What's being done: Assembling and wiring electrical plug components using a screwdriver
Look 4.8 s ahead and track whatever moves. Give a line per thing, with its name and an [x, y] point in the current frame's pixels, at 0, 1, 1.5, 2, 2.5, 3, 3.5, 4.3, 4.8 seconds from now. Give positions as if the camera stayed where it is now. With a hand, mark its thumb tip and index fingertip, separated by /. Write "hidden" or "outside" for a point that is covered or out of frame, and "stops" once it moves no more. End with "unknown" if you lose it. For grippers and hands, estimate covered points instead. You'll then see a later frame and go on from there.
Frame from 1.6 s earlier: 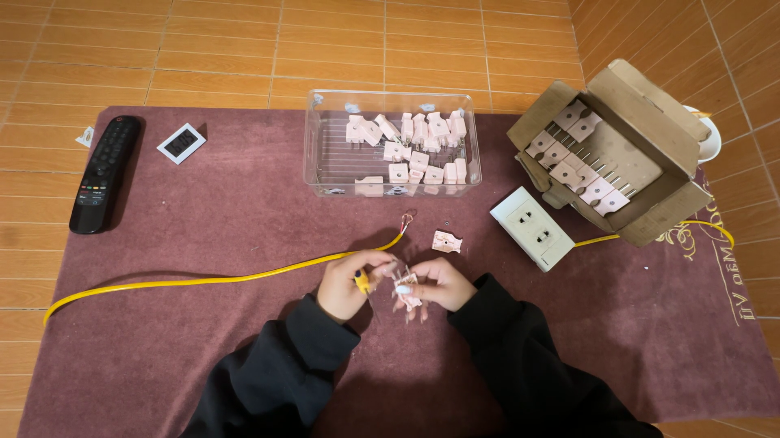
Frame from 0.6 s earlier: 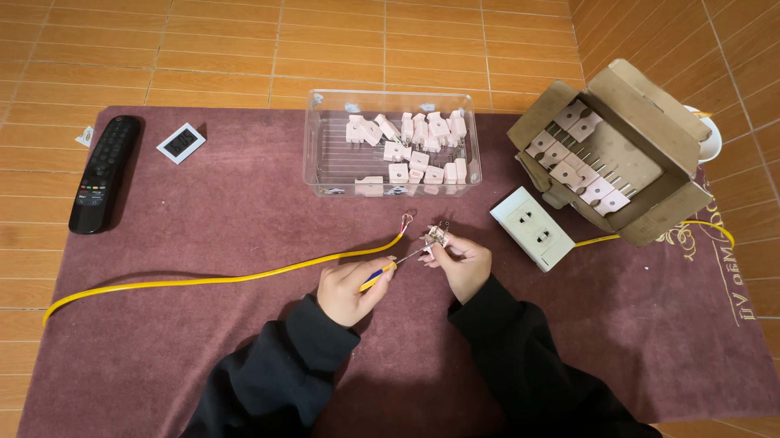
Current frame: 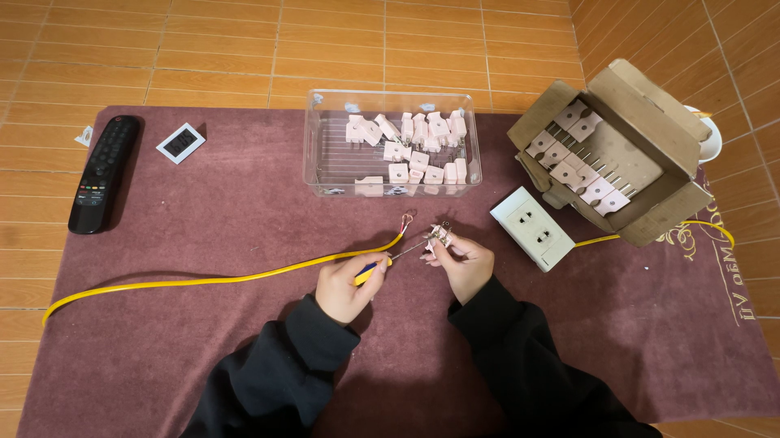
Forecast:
yellow and blue screwdriver: [385, 263] [379, 258] [382, 256] [394, 247] stops
pink plug body with prongs: [438, 236] [460, 227] [431, 248] [415, 275] [422, 251] [417, 256] [410, 261] [402, 267] [404, 266]
pink plug cover: [445, 242] [445, 242] [421, 254] [401, 279] [393, 278] [393, 270] [393, 271] stops
left hand: [383, 266]/[389, 258] [381, 259]/[382, 252] [396, 272]/[400, 257] [408, 299]/[403, 261] [403, 294]/[391, 254] [403, 283]/[390, 245] [403, 286]/[394, 253] stops
right hand: [430, 244]/[438, 230] [449, 228]/[460, 229] [425, 255]/[428, 247] [416, 267]/[411, 278] [423, 253]/[417, 252] [417, 255]/[412, 249] [410, 262]/[405, 251] [401, 277]/[397, 256] [404, 275]/[399, 256]

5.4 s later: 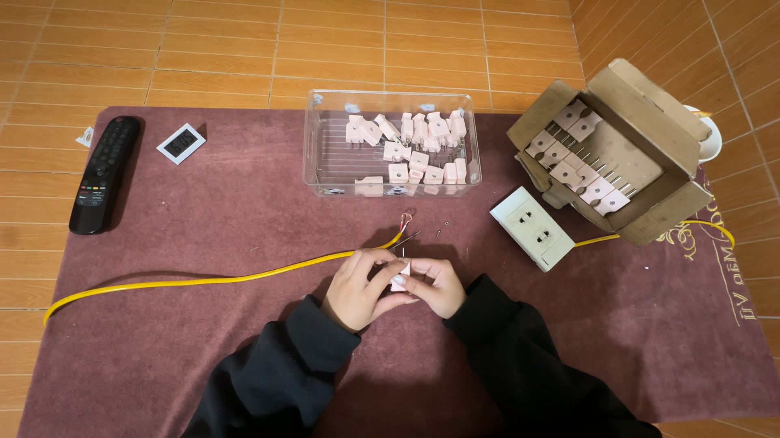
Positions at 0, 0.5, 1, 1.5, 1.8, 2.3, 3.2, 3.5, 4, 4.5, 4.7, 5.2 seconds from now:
yellow and blue screwdriver: [395, 247] [395, 247] [395, 247] [395, 247] [395, 247] [389, 248] [371, 242] [370, 243] [361, 244] [368, 263] [366, 263] [376, 256]
pink plug body with prongs: [402, 273] [411, 288] [398, 289] [395, 274] [403, 267] [431, 242] [440, 232] [458, 221] [436, 232] [452, 225] [450, 225] [441, 226]
pink plug cover: [399, 279] [406, 289] [398, 291] [397, 277] [403, 268] [431, 243] [440, 232] [458, 222] [436, 233] [451, 226] [450, 226] [441, 227]
left hand: [413, 294]/[406, 260] [398, 285]/[400, 241] [395, 280]/[392, 248] [398, 275]/[390, 248] [396, 270]/[393, 256] [375, 276]/[387, 255] [353, 241]/[360, 229] [374, 248]/[361, 235] [370, 250]/[366, 238] [383, 261]/[383, 257] [381, 259]/[382, 259] [381, 263]/[381, 250]
right hand: [400, 278]/[395, 261] [419, 283]/[413, 293] [409, 287]/[396, 282] [397, 289]/[391, 277] [402, 278]/[400, 263] [425, 244]/[437, 244] [437, 238]/[436, 231] [454, 224]/[448, 222] [435, 233]/[429, 231] [439, 230]/[444, 227] [438, 230]/[443, 227] [433, 237]/[435, 227]

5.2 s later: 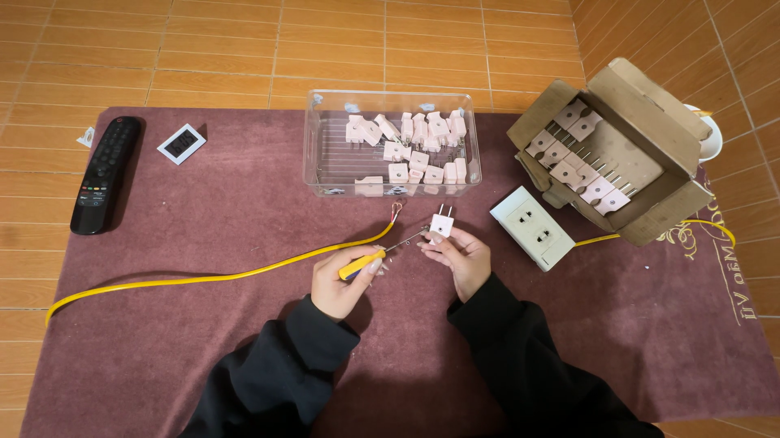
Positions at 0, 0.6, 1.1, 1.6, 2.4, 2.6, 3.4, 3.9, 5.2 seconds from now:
yellow and blue screwdriver: [375, 257] [384, 259] [384, 259] [385, 261] [364, 261] [363, 260] [362, 257] [363, 253] [346, 263]
pink plug body with prongs: [441, 226] [435, 230] [434, 230] [436, 233] [454, 227] [452, 226] [430, 236] [424, 242] [446, 226]
pink plug cover: [441, 227] [435, 231] [434, 231] [436, 235] [454, 229] [451, 227] [430, 237] [424, 243] [446, 227]
left hand: [380, 264]/[381, 250] [385, 269]/[388, 252] [385, 269]/[388, 253] [385, 270]/[389, 257] [375, 262]/[372, 255] [372, 258]/[370, 255] [370, 255]/[371, 252] [363, 249]/[367, 248] [357, 246]/[354, 255]
right hand: [433, 237]/[435, 227] [432, 242]/[431, 231] [432, 241]/[430, 232] [443, 235]/[436, 233] [454, 226]/[445, 223] [451, 226]/[445, 222] [430, 243]/[429, 229] [426, 249]/[418, 242] [441, 232]/[441, 225]

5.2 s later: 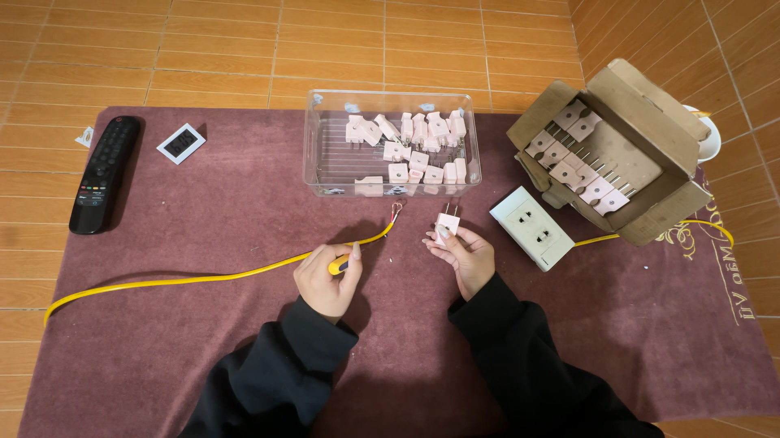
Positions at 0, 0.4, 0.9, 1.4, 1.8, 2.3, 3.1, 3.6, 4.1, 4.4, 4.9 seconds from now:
yellow and blue screwdriver: [346, 263] [356, 254] [364, 255] [371, 258] [363, 252] [372, 248] [388, 268] [390, 262] [383, 257] stops
pink plug body with prongs: [446, 226] [439, 230] [426, 239] [431, 237] [441, 232] stops
pink plug cover: [446, 227] [439, 231] [426, 241] [430, 238] [440, 233] [439, 231] stops
left hand: [358, 246]/[354, 255] [367, 249]/[362, 249] [372, 255]/[371, 252] [377, 263]/[376, 255] [362, 253]/[365, 247] [376, 258]/[376, 245] [386, 272]/[391, 260] [385, 268]/[391, 260] [377, 258]/[375, 230] [377, 259]/[370, 227] [379, 260]/[383, 234]
right hand: [442, 232]/[441, 225] [435, 238]/[434, 228] [426, 249]/[420, 238] [432, 244]/[426, 237] [435, 239]/[431, 234] [430, 240]/[431, 230] [431, 243]/[433, 233] [431, 245]/[441, 232] stops

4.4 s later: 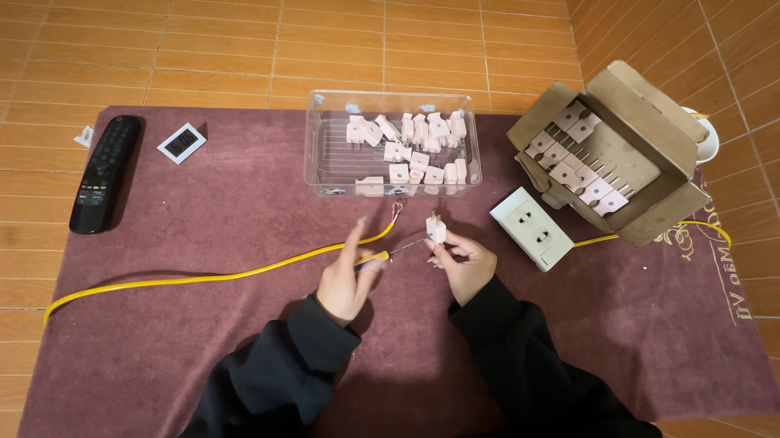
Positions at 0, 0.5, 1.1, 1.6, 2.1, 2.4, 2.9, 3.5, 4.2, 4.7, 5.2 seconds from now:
black remote control: [105, 174] [105, 174] [105, 174] [105, 174] [105, 174] [105, 174] [105, 174] [105, 174] [105, 174] [107, 172] [118, 192]
left hand: [376, 259]/[369, 227] [378, 260]/[382, 234] [374, 256]/[374, 228] [383, 263]/[388, 241] [374, 258]/[379, 236] [378, 267]/[397, 259] [378, 270]/[397, 264] [384, 278]/[397, 270] [140, 197]/[108, 179] [127, 183]/[97, 168] [140, 203]/[107, 194]

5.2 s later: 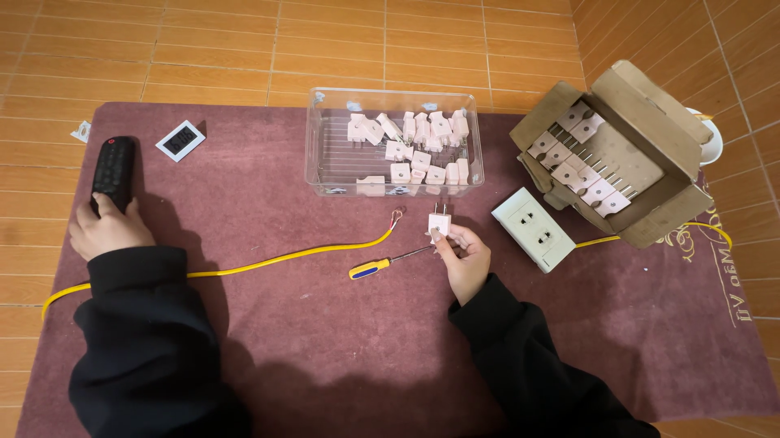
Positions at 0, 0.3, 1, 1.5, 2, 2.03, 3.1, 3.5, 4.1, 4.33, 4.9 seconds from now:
left hand: [133, 203]/[100, 194] [136, 215]/[98, 197] [132, 213]/[103, 194] [135, 211]/[107, 194] [158, 205]/[123, 170] [160, 205]/[126, 169] [170, 206]/[134, 168] [164, 204]/[122, 167] [150, 204]/[103, 167] stops

